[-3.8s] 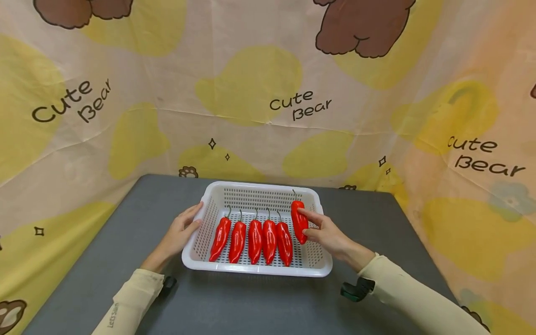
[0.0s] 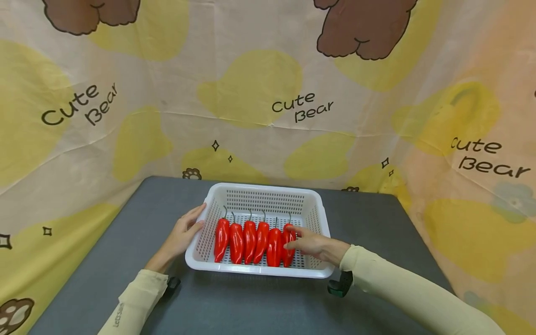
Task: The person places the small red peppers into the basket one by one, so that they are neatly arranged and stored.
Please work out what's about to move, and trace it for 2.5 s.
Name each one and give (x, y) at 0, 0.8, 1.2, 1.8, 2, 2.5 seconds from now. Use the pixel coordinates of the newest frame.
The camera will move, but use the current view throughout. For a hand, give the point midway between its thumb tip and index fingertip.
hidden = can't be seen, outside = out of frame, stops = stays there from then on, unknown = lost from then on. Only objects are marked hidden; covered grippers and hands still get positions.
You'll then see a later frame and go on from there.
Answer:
right hand: (282, 238) (287, 225) (290, 222) (300, 212) (303, 209) (310, 207)

